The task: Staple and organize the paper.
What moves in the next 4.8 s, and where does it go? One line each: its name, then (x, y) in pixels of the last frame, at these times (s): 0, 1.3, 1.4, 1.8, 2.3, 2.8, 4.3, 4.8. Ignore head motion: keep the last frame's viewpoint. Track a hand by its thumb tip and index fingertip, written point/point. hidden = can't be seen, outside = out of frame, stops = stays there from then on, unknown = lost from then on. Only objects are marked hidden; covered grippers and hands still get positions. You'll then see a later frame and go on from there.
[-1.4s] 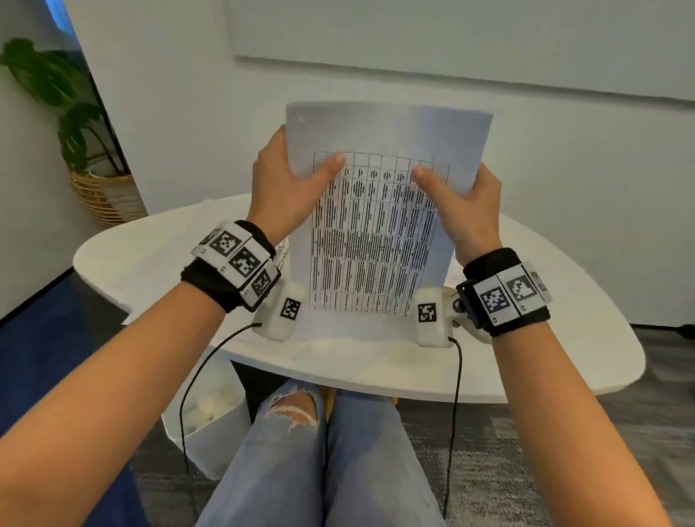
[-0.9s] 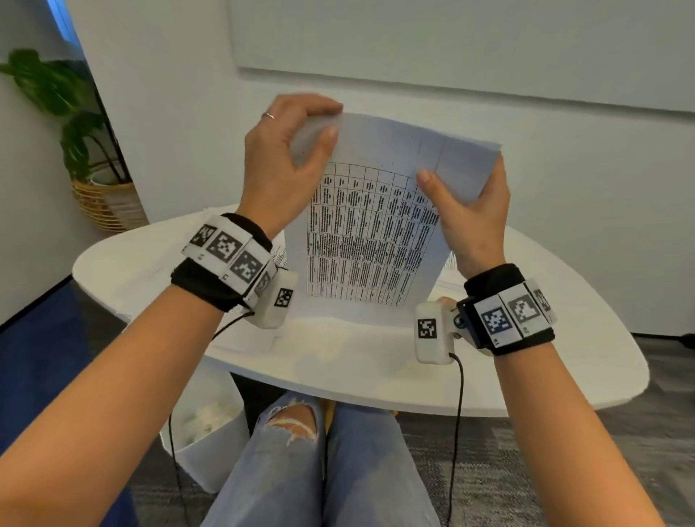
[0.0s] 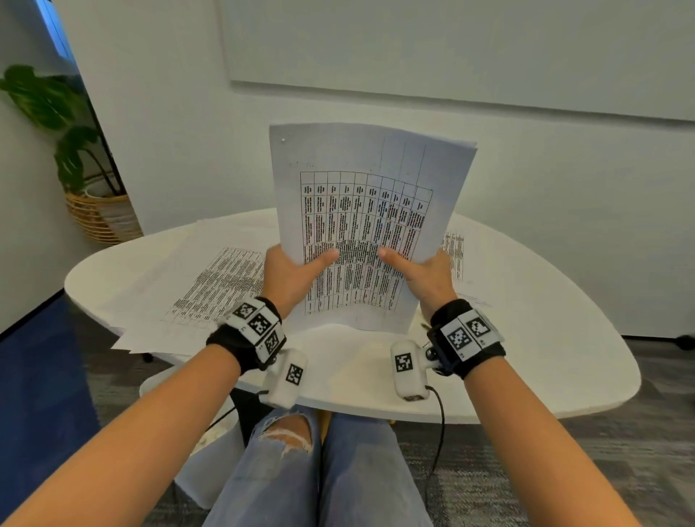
printed paper set: (364, 234) (353, 328) (358, 341) (373, 354) (373, 357) (372, 357) (331, 167) (420, 230)
gray stapler: hidden (516, 248) (533, 227) (521, 227) (507, 226) (486, 222) (375, 283) (375, 283)
left hand: (337, 250)/(314, 261) (327, 315)/(309, 302) (335, 324)/(318, 308) (352, 332)/(335, 313) (352, 335)/(334, 323) (351, 337)/(334, 323) (299, 179)/(298, 178) (219, 299)/(197, 280)
right hand: (377, 249)/(393, 241) (497, 259)/(513, 257) (497, 235)/(535, 223) (504, 208)/(498, 214) (488, 209)/(488, 218) (479, 206)/(461, 218) (373, 225)/(373, 227) (454, 258)/(451, 257)

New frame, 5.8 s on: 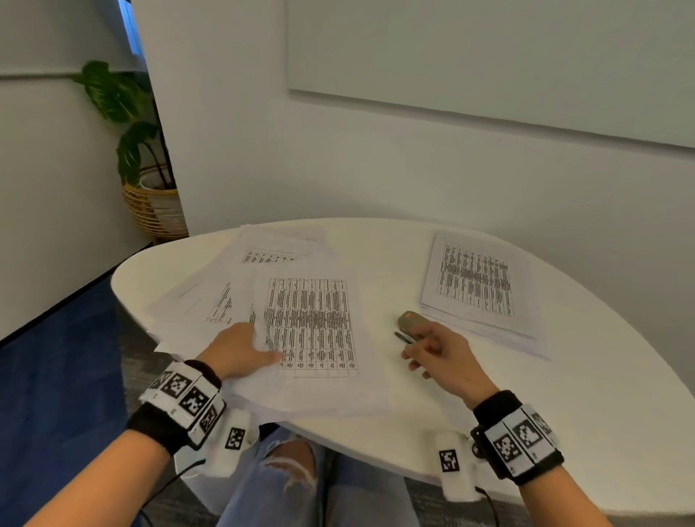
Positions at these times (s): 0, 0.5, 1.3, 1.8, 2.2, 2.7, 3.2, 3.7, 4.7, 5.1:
printed paper set: (308, 324) (331, 346) (358, 361) (394, 387) (463, 432) (478, 439) (480, 444) (479, 447) (484, 445) (484, 443)
gray stapler: (416, 326) (416, 326) (448, 319) (446, 338) (454, 359) (448, 356) (437, 354) (428, 353) (414, 341) (413, 346)
left hand: (279, 349)/(257, 341) (285, 363)/(273, 324) (311, 335)/(274, 304) (304, 320)/(305, 312) (379, 341)/(382, 324) (401, 367)/(397, 348) (416, 393)/(395, 355) (417, 393)/(391, 366) (414, 390)/(388, 372) (414, 390)/(389, 373)
right hand: (408, 347)/(407, 333) (377, 403)/(366, 373) (456, 318)/(461, 318) (444, 330)/(440, 341) (437, 347)/(448, 345) (438, 359)/(448, 346) (434, 359)/(441, 343) (426, 356)/(434, 340) (409, 344)/(427, 333) (417, 335)/(418, 351)

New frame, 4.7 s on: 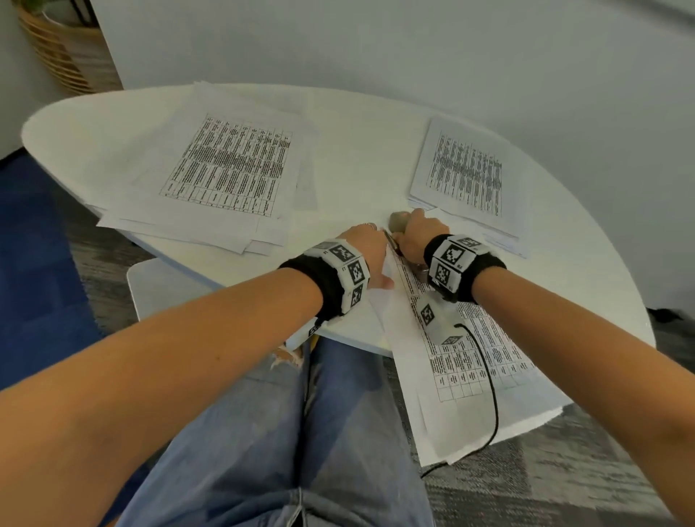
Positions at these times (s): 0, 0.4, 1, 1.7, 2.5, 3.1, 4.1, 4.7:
printed paper set: (467, 326) (467, 326) (464, 328) (461, 331) (461, 332) (459, 327) (458, 325) (439, 304)
gray stapler: (404, 229) (404, 233) (390, 218) (385, 234) (377, 229) (376, 227) (358, 215) (401, 228)
left hand: (398, 279)/(372, 262) (397, 279)/(372, 263) (399, 281)/(371, 268) (397, 303)/(373, 267) (394, 306)/(371, 277) (391, 310)/(365, 278) (390, 306)/(366, 272) (370, 283)/(352, 241)
right hand: (396, 234)/(415, 224) (406, 224)/(406, 241) (392, 212)/(400, 210) (379, 238)/(390, 228) (372, 234)/(388, 224) (366, 231)/(385, 220) (353, 214)/(367, 206) (394, 225)/(400, 207)

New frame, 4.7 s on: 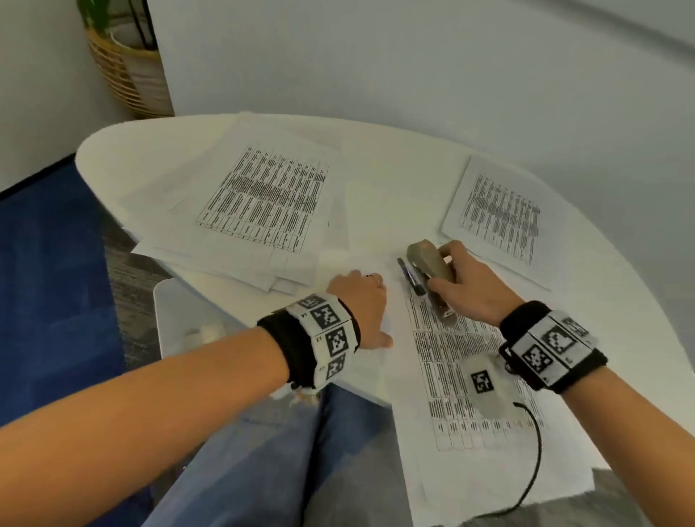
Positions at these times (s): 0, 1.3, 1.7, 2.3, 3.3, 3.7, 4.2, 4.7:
printed paper set: (467, 364) (457, 351) (457, 351) (457, 351) (456, 345) (446, 328) (549, 203) (409, 287)
gray stapler: (432, 278) (453, 309) (453, 309) (453, 309) (551, 336) (567, 343) stops
left hand: (396, 337)/(381, 287) (372, 285)/(384, 286) (353, 277)/(358, 277) (178, 298)/(173, 291) (395, 466)/(453, 417) (438, 362)/(440, 370) (357, 251)/(359, 246) (409, 249)/(400, 222)
right hand: (426, 279)/(434, 258) (497, 307)/(499, 290) (510, 390)/(520, 359) (503, 387)/(521, 356) (568, 354)/(568, 359) (485, 428)/(456, 377) (619, 285)/(628, 320) (474, 340)/(466, 309)

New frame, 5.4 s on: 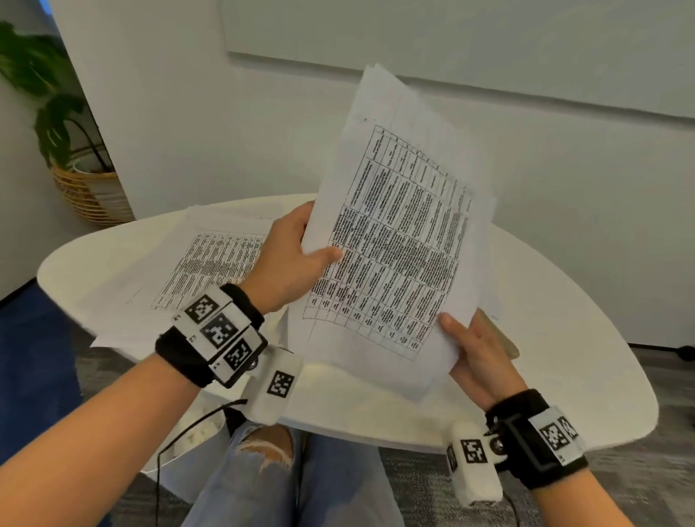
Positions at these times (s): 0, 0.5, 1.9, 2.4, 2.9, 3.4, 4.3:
printed paper set: (391, 239) (433, 251) (412, 323) (413, 323) (411, 322) (382, 279) (373, 227)
left hand: (345, 247)/(343, 207) (345, 242)/(336, 224) (271, 413)/(286, 413) (169, 392)/(172, 384) (158, 396)/(170, 377) (244, 376)/(252, 329) (334, 226)/(323, 210)
right hand: (440, 320)/(432, 291) (465, 309)/(458, 300) (447, 354)/(456, 344) (446, 354)/(454, 346) (445, 355)/(453, 344) (435, 318)/(434, 296) (407, 241)/(417, 216)

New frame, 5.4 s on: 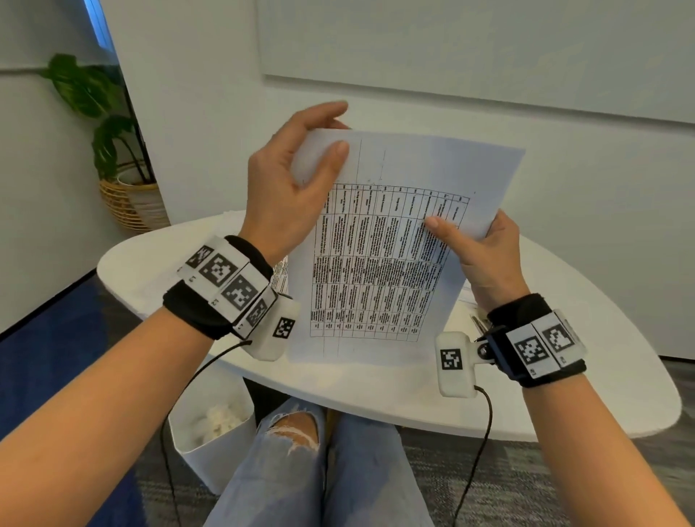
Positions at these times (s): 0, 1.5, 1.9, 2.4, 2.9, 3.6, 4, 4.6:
printed paper set: (386, 250) (322, 216) (313, 249) (361, 338) (369, 361) (290, 293) (317, 230) (376, 199)
gray stapler: (480, 326) (490, 326) (495, 321) (565, 204) (509, 218) (432, 291) (415, 317) (414, 309)
left hand: (341, 140)/(332, 105) (293, 202)/(270, 171) (293, 223)/(282, 186) (369, 299)/(375, 272) (382, 317)/(390, 288) (279, 243)/(278, 239) (300, 193)/(306, 175) (307, 223)/(305, 218)
right hand: (430, 223)/(443, 198) (464, 307)/(486, 291) (494, 320)/(510, 316) (543, 184)/(538, 191) (496, 197)/(476, 203) (419, 294)/(433, 292) (381, 291)/(390, 269) (427, 235)/(422, 230)

